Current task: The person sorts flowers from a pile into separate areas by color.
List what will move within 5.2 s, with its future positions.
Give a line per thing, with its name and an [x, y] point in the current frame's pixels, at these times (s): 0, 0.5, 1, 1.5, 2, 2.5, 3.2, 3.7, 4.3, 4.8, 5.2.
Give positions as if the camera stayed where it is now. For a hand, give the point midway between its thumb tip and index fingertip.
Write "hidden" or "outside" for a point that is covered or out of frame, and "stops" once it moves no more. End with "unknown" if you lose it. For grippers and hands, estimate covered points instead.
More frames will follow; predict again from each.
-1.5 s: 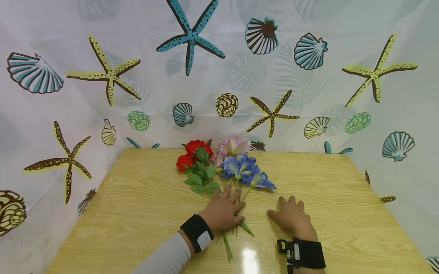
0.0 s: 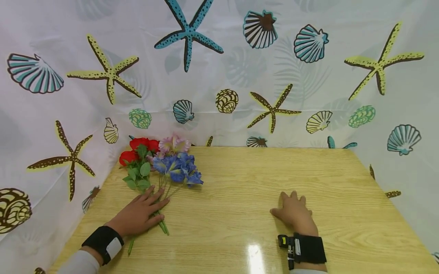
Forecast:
blue artificial flower: [177, 169] [171, 168] [171, 168] [171, 168] [173, 167] [182, 154] [209, 150] [236, 147] [245, 160] [243, 161] [247, 161]
pink artificial flower: [154, 159] [145, 159] [148, 159] stops
red artificial rose: [142, 158] [133, 158] stops
red artificial rose: [136, 177] [127, 177] stops
left hand: [171, 204] [164, 199] [166, 189] [161, 198] [160, 194] [169, 184] [205, 185] [235, 189] [244, 201] [246, 204] [243, 202]

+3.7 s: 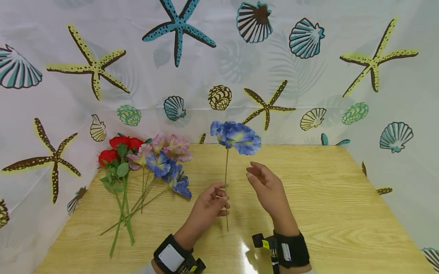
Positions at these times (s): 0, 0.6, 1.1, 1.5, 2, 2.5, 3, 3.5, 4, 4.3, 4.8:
blue artificial flower: [229, 146] [238, 159] [236, 160] [239, 159] [252, 158] [268, 166] [311, 163] [338, 160] [349, 169] [347, 171] [347, 174]
left hand: [228, 189] [238, 201] [239, 204] [236, 202] [223, 194] [198, 185] [168, 177] [148, 188] [147, 193] stops
right hand: [248, 167] [238, 173] [238, 173] [239, 175] [253, 171] [272, 177] [315, 176] [344, 173] [356, 180] [354, 182] [353, 183]

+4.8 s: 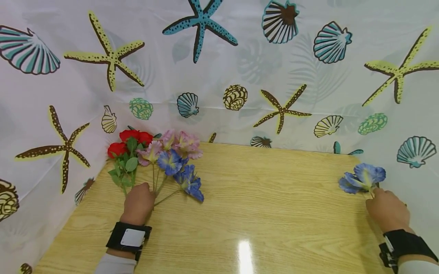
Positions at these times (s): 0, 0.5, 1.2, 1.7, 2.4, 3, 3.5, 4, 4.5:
pink artificial flower: [151, 155] [151, 155] [148, 156] [144, 145] [194, 140] [237, 154] [254, 167] [260, 167] [255, 172]
left hand: [157, 192] [156, 188] [153, 187] [148, 173] [197, 174] [236, 197] [247, 209] [247, 205] [234, 200]
right hand: [367, 195] [355, 186] [345, 186] [339, 186] [307, 175] [261, 177] [250, 183] [254, 181] [254, 182]

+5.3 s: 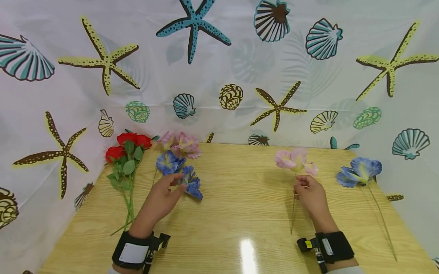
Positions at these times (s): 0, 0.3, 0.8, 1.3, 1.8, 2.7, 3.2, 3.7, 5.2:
pink artificial flower: [296, 168] [319, 169] [327, 175] [322, 175] stops
red artificial rose: [129, 155] [129, 155] [129, 155] [127, 158] [123, 157] [179, 146] [222, 157] [234, 161] [245, 161]
left hand: [188, 177] [169, 175] [140, 200] [133, 204] [133, 201] [181, 183] [219, 197] [231, 203] [227, 192]
right hand: [293, 178] [317, 179] [328, 183] [335, 179] [342, 179] [331, 177] [312, 174] [270, 171] [245, 179]

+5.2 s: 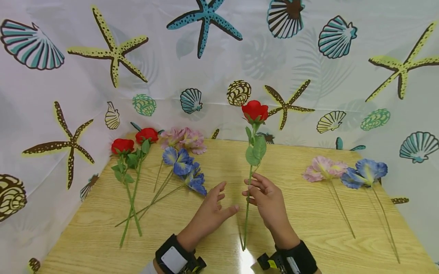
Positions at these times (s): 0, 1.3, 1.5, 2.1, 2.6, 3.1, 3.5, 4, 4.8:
red artificial rose: [252, 158] [292, 183] stops
red artificial rose: [124, 173] [124, 173] [124, 173] [124, 173] [125, 174] [128, 172] [127, 172] [122, 165] [196, 166]
left hand: [233, 189] [146, 191] [142, 191] [137, 196] [136, 202] [130, 198] [128, 198] [125, 190] [197, 196]
right hand: [252, 177] [295, 194] [294, 194] [312, 193] [320, 196] [322, 198] [322, 199] [326, 200] [306, 189]

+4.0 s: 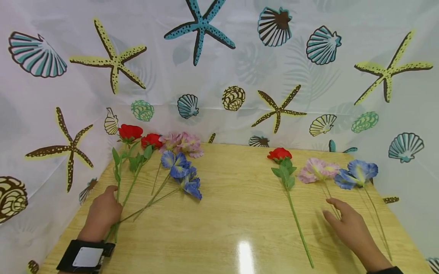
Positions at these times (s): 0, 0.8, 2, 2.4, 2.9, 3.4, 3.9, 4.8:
red artificial rose: [120, 167] [192, 168] [244, 170] [246, 171] [260, 170] [289, 170] [297, 177] [300, 184]
left hand: [123, 192] [194, 197] [238, 216] [242, 219] [218, 207] [179, 202] [154, 197] [150, 207]
right hand: [319, 200] [299, 189] [240, 191] [244, 192] [258, 189] [289, 184] [300, 189] [305, 190]

